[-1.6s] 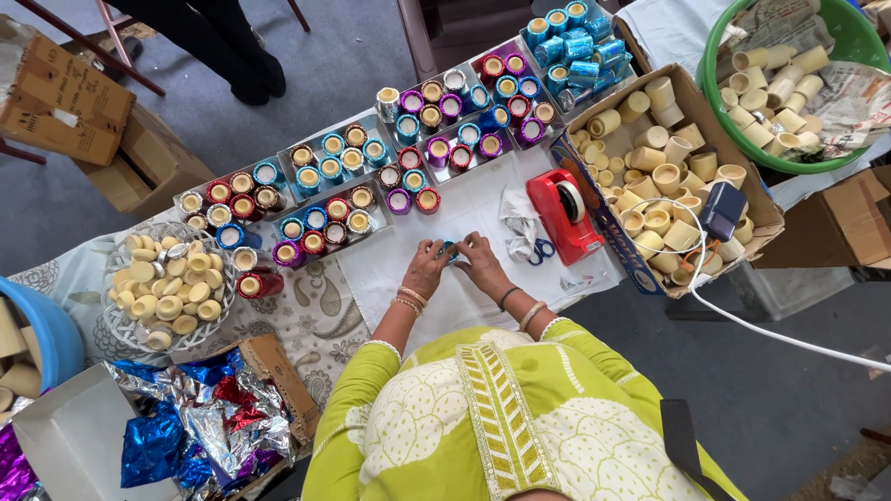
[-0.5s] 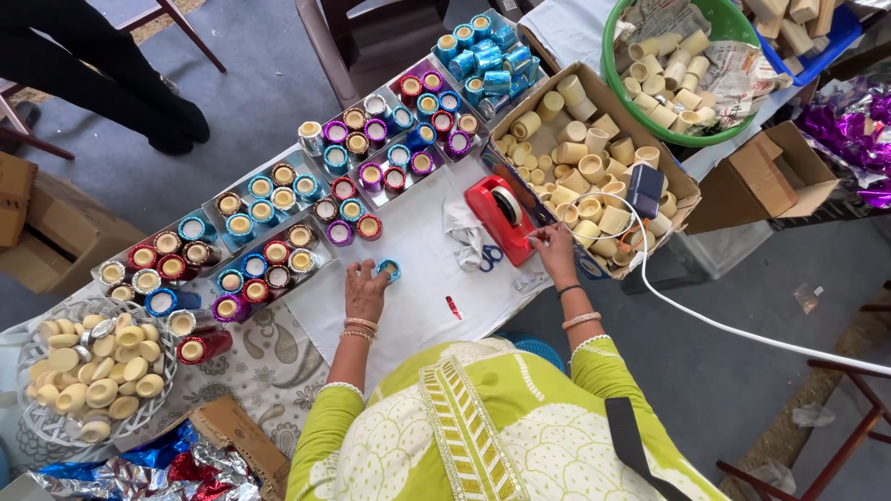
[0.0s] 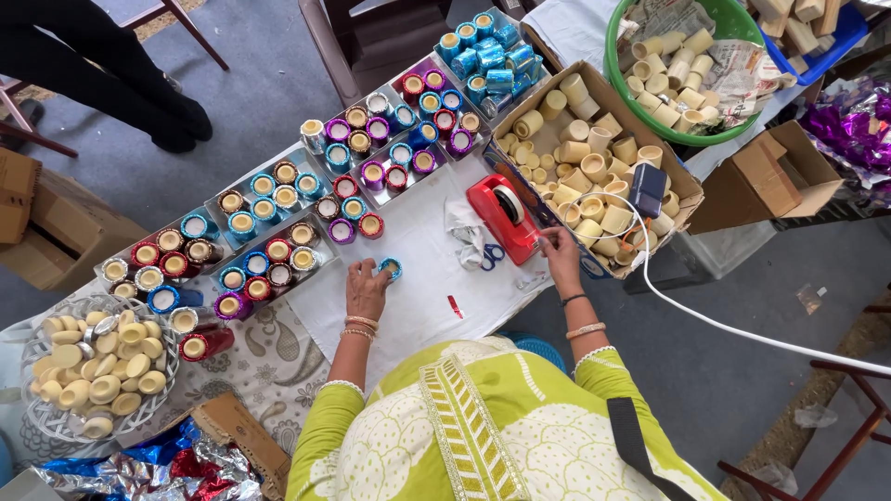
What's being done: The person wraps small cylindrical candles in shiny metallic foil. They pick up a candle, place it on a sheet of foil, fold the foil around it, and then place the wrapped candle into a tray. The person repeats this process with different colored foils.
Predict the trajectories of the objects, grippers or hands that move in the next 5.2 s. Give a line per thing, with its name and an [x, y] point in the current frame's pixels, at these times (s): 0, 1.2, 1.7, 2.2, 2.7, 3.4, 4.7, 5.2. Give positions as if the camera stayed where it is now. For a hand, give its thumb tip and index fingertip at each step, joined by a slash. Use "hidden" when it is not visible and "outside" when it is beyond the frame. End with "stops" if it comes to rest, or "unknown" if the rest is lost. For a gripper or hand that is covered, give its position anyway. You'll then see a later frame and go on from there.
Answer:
left hand: [388, 281]/[389, 275] [384, 282]/[381, 278] [384, 284]/[380, 278] [384, 283]/[376, 269] [382, 283]/[375, 273] [377, 285]/[375, 270] [384, 269]/[386, 266] [361, 275]/[357, 269]
right hand: [540, 237]/[540, 235] [391, 268]/[391, 266] [381, 276]/[382, 265] [383, 272]/[382, 270] [386, 280]/[382, 277] [394, 279]/[383, 267] [429, 285]/[421, 276] [442, 293]/[435, 286]

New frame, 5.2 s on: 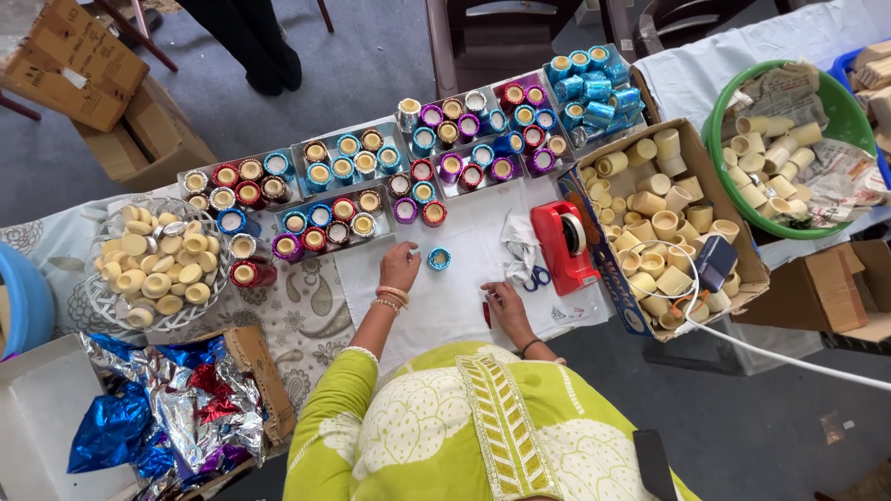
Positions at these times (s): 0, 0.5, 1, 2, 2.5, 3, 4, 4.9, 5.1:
small white tealight: hidden hidden hidden hidden [101, 276] [376, 255] [442, 244] stops
left hand: [418, 254]/[416, 246] [380, 321]/[383, 316] [307, 355]/[308, 347] [137, 281]/[119, 274] [115, 278]/[102, 266] [389, 253]/[385, 233] [441, 258]/[442, 236] [438, 264]/[439, 245] [437, 265]/[439, 245]
right hand: [489, 295]/[484, 286] [491, 318]/[489, 310] [486, 307]/[486, 291] [479, 301]/[485, 289] stops

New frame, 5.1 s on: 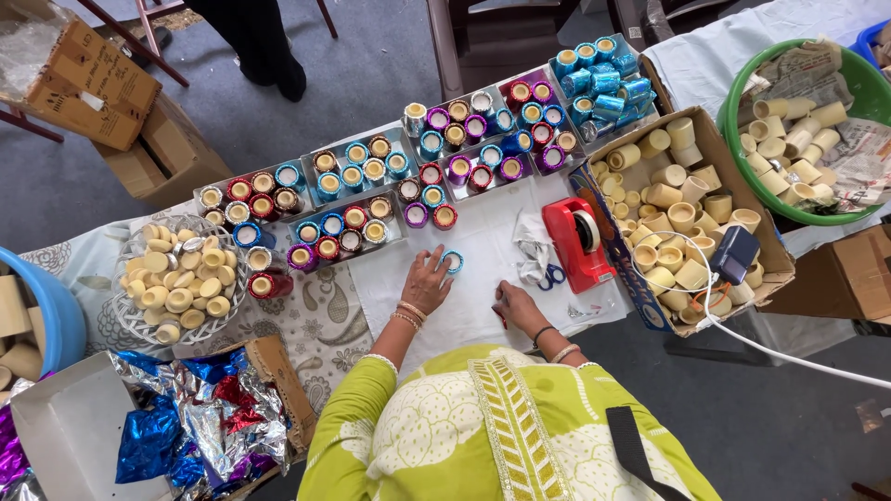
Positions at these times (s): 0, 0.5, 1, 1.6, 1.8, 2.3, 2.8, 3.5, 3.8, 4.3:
blue foil-wrapped candle holder: [451, 262] [450, 262] [452, 260] [433, 231] [443, 194] [462, 184] [461, 185] [462, 186] [449, 190] [428, 195]
small white tealight: [452, 260] [452, 260] [453, 259] [433, 229] [444, 192] [464, 181] [464, 182] [446, 188] [439, 190] [427, 193]
left hand: [449, 280]/[449, 260] [448, 284]/[450, 260] [455, 275]/[453, 239] [443, 241]/[431, 207] [454, 206]/[442, 169] [469, 195]/[466, 159] [469, 194]/[468, 156] [464, 194]/[467, 164] [464, 195]/[466, 166] [467, 200]/[459, 160]
right hand: [494, 306]/[501, 297] [494, 306]/[501, 296] [493, 304]/[500, 294] [495, 288]/[501, 282] stops

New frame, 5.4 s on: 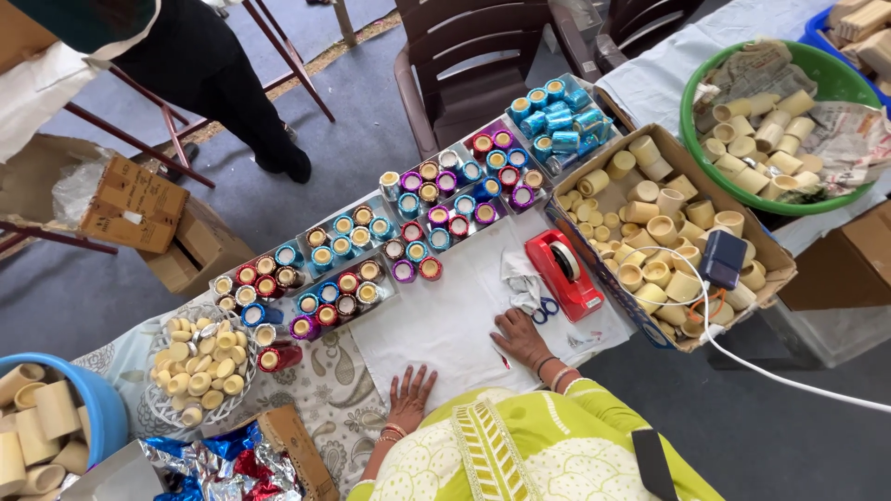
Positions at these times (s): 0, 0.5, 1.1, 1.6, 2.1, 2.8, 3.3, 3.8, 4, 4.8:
bare cream cylindrical candle holder: hidden hidden hidden hidden hidden [599, 198] [486, 298] [429, 355] [430, 357] [446, 348]
white wiping rag: [521, 280] [521, 280] [521, 280] [521, 280] [521, 280] [521, 280] [521, 280] [513, 273] [516, 277] [437, 339]
left hand: [444, 407]/[436, 371] [445, 405]/[436, 369] [437, 414]/[428, 375] [436, 421]/[425, 379] [436, 430]/[425, 389] [432, 411]/[421, 374] [445, 359]/[437, 339] [448, 362]/[438, 342] [448, 364]/[437, 348] [461, 358]/[457, 337]
right hand: [492, 335]/[497, 322] [538, 284]/[540, 281] [579, 230]/[582, 216] [608, 233]/[630, 219] [624, 221]/[627, 214] [587, 197]/[604, 187] [475, 308]/[475, 288] [494, 300]/[489, 268] [517, 291]/[506, 270] [458, 349]/[451, 350]

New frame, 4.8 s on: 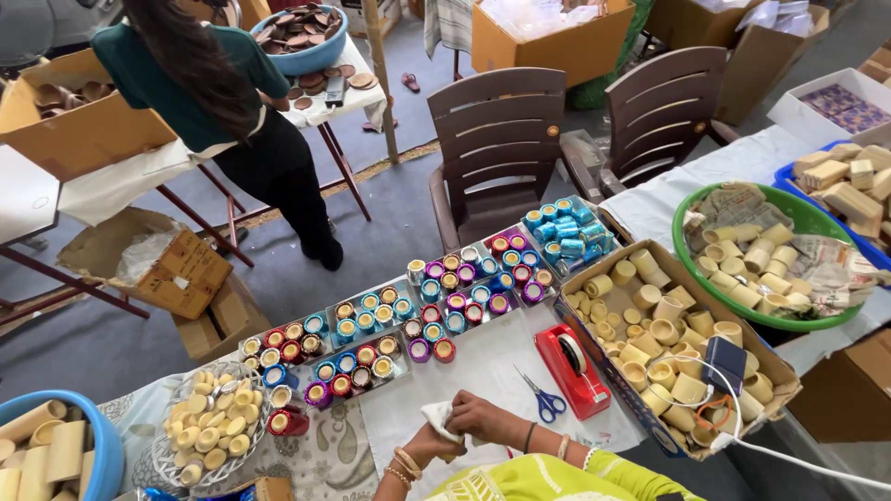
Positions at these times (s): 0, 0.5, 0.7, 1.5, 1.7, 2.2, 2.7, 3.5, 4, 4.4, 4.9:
bare cream cylindrical candle holder: [448, 434] [442, 407] [435, 408] [449, 401] [440, 402] [440, 413] [433, 409] [409, 400] stops
white wiping rag: [441, 417] [456, 400] [428, 391] [472, 429] [459, 389] [457, 414] [494, 409] [498, 340] [503, 334] [494, 344] [494, 344]
left hand: [463, 447]/[461, 424] [457, 413]/[440, 387] [429, 395]/[437, 387] [464, 414]/[453, 391] [451, 410]/[434, 387] [444, 407]/[442, 405] [447, 416]/[432, 392] [405, 453]/[395, 434] [344, 500]/[338, 487] outside outside
right hand: [460, 432]/[453, 432] [460, 396]/[449, 391] [450, 397]/[446, 382] [465, 393]/[458, 404] [470, 382]/[468, 379] [452, 405]/[448, 402] [490, 386]/[491, 391] [520, 354]/[507, 344] [522, 365]/[513, 348] [491, 390]/[482, 387] [502, 423]/[490, 424]

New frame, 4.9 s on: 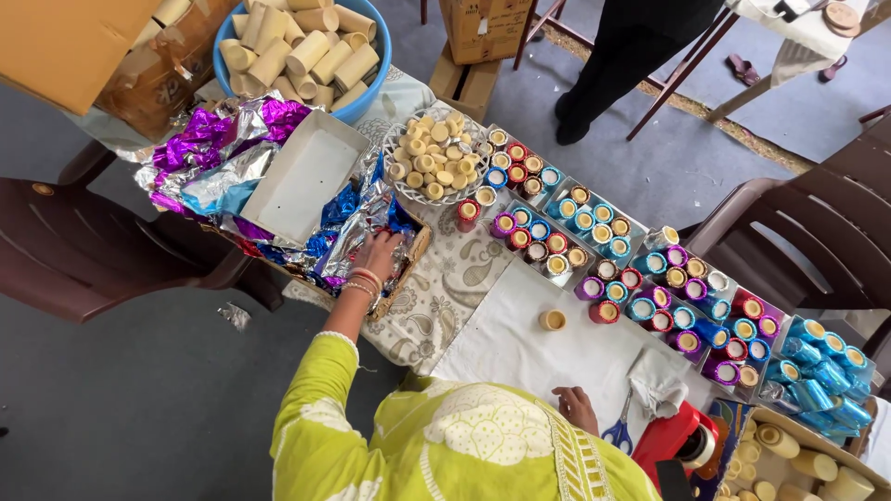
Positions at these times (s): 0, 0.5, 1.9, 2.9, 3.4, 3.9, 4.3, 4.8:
pale gold foil sheet: hidden hidden hidden [452, 246] [492, 274] [527, 317] [553, 334] [557, 341]
red foil sheet: hidden hidden [399, 245] [383, 237] [388, 240] [369, 253] [364, 236] [361, 230]
left hand: [391, 253]/[401, 239] [393, 269]/[404, 250] [385, 271]/[390, 261] [398, 278]/[393, 270] [394, 281]/[398, 269] [375, 275]/[381, 270] [361, 280]/[375, 265] [365, 269]/[379, 261]
right hand: [561, 402]/[554, 390] [555, 393]/[549, 384] [461, 284]/[452, 275] [463, 261]/[460, 255] [504, 290]/[503, 282] [535, 335]/[535, 325] [557, 352]/[556, 342] [559, 360]/[562, 348]

